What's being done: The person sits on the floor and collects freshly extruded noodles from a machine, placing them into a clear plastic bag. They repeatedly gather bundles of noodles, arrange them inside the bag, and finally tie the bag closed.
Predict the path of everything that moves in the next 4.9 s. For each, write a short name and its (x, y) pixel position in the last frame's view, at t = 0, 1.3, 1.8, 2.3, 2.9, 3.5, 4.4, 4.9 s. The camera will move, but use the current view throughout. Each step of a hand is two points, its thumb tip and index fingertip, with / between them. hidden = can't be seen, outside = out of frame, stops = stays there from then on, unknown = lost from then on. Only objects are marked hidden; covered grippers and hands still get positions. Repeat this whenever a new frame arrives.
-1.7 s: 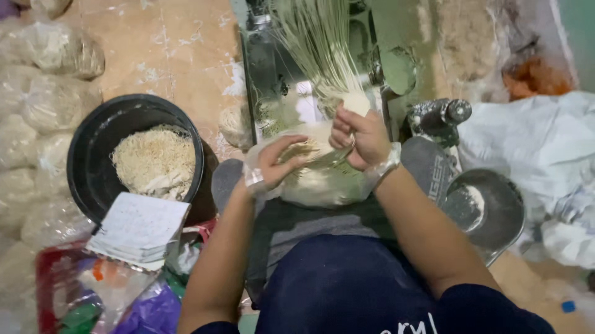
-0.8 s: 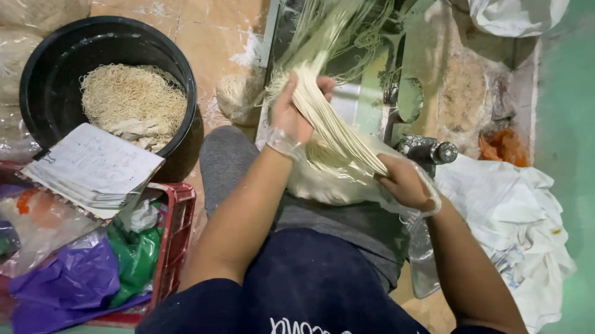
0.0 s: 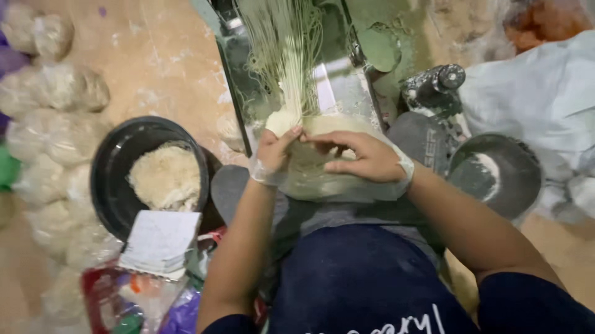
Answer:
clear plastic bag: (333, 165) (307, 164) (313, 166) (321, 161) (328, 158) (321, 151) (318, 156) (315, 158)
bundle of long fresh noodles: (293, 125) (315, 104) (281, 105) (296, 122) (311, 146) (303, 138) (305, 145) (302, 146)
left hand: (300, 126)/(301, 132) (287, 135)/(299, 118) (236, 88)/(277, 62) (239, 83)/(255, 78) (297, 150)/(283, 142) (280, 163)/(276, 151) (293, 147)/(290, 138) (289, 146)/(285, 139)
right hand: (318, 170)/(305, 138) (314, 91)/(310, 93) (277, 140)/(283, 126) (352, 152)/(345, 130) (358, 144)/(357, 126) (338, 152)/(325, 148) (307, 149)/(311, 126) (318, 153)/(319, 131)

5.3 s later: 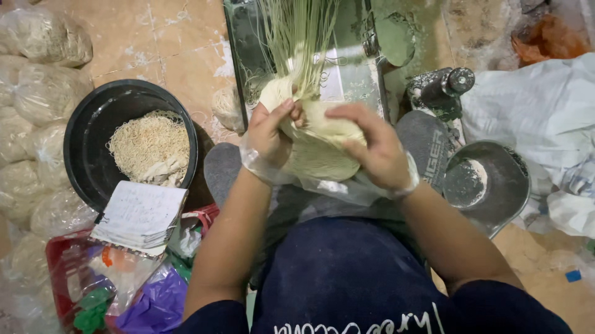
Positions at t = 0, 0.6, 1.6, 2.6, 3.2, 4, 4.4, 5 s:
clear plastic bag: (325, 156) (316, 154) (323, 140) (317, 148) (323, 141) (336, 154) hidden hidden
bundle of long fresh noodles: (311, 130) (331, 131) (305, 110) (315, 134) (315, 129) (323, 144) (444, 164) (517, 169)
left hand: (291, 104)/(296, 96) (294, 179)/(305, 161) (229, 56)/(252, 48) (296, 138)/(288, 131) (291, 135)/(284, 126) (305, 105)/(320, 79) (405, 139)/(383, 142) (373, 177)/(375, 171)
right hand: (337, 143)/(324, 114) (387, 53)/(359, 47) (352, 148)/(352, 143) (346, 196)/(320, 161) (284, 160)/(277, 157) (403, 158)/(398, 168) unknown

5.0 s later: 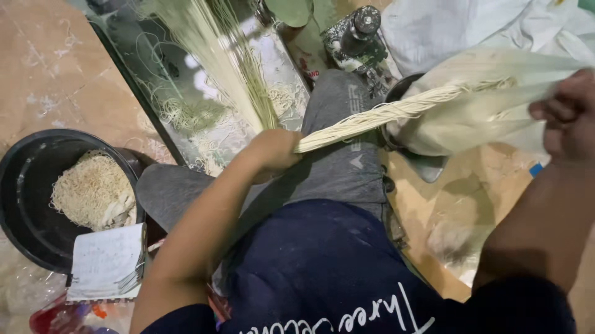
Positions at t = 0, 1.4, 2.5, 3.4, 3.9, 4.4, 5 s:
bundle of long fresh noodles: (428, 104) (448, 110) (476, 127) (434, 108) (455, 99) (454, 103) (444, 102)
left hand: (298, 156)/(301, 149) (410, 144)/(404, 132) (453, 160)/(445, 144) (322, 174)/(321, 168) (385, 160)/(382, 147) (382, 153)/(368, 146) (374, 150)/(366, 138)

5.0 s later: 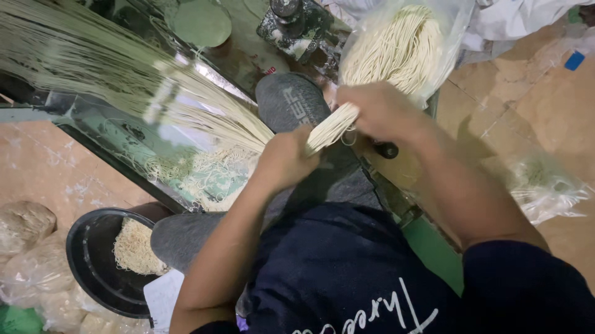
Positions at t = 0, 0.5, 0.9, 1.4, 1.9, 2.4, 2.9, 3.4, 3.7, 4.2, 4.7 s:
bundle of long fresh noodles: (377, 74) (382, 69) (386, 68) (391, 64) (391, 68) (393, 70) (386, 68) (392, 64) (401, 58) (397, 61) (381, 72)
left hand: (317, 158)/(309, 146) (286, 182)/(288, 175) (334, 165)/(329, 150) (328, 163)/(322, 154) (319, 165)/(307, 160) (296, 175)/(287, 169) (263, 183)/(261, 181) (327, 167)/(321, 160) (335, 161)/(326, 150) (315, 163)/(311, 138) (277, 185)/(274, 171)
right hand: (366, 115)/(335, 105) (441, 20)/(432, 14) (424, 39)/outside (311, 192)/(291, 135) (327, 173)/(300, 142) (339, 148)/(330, 126) (424, 44)/(427, 17) (425, 16)/outside (330, 161)/(320, 110) (318, 162)/(279, 139) (281, 183)/(241, 166)

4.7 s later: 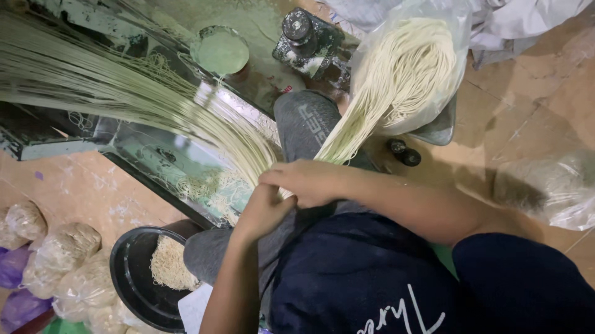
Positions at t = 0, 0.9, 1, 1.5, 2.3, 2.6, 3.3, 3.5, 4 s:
bundle of long fresh noodles: (390, 83) (381, 94) (386, 79) (399, 74) (397, 74) (393, 78) (379, 90) (378, 94) (400, 76)
left hand: (296, 198)/(293, 184) (249, 204)/(248, 191) (268, 199)/(273, 189) (333, 167)/(337, 152) (324, 164)/(318, 149) (304, 177)/(299, 161) (237, 210)/(234, 200) (243, 192)/(240, 189) (311, 144)/(308, 137)
right hand: (301, 196)/(262, 182) (411, 87)/(399, 63) (433, 60)/(424, 33) (445, 11)/(462, 21) (320, 169)/(281, 143) (306, 178)/(272, 162) (355, 145)/(346, 122) (392, 108)/(385, 79) (447, 37)/outside

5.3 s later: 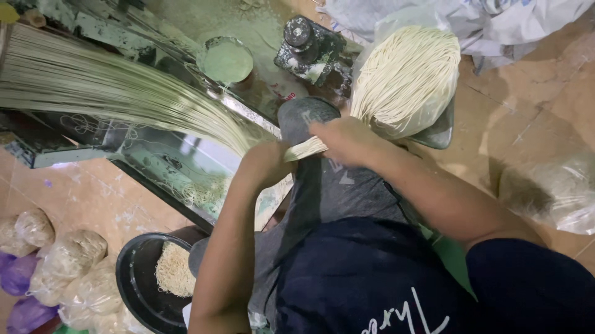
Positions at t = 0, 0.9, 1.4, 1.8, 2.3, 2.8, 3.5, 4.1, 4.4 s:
clear plastic bag: (407, 76) (407, 76) (407, 76) (407, 76) (414, 75) (433, 76) (412, 77) (421, 64) (417, 81)
bundle of long fresh noodles: (398, 83) (396, 82) (406, 78) (410, 76) (416, 69) (426, 60) (409, 90) (425, 63) (422, 75)
left hand: (298, 166)/(292, 153) (281, 122)/(277, 129) (242, 137)/(234, 135) (375, 126)/(348, 70) (399, 107)/(411, 51) (412, 53)/(380, 25) (433, 50)/(434, 36) (377, 131)/(365, 102) (394, 197)/(391, 179)
right hand: (325, 155)/(308, 132) (293, 132)/(295, 138) (294, 139)/(301, 141) unknown

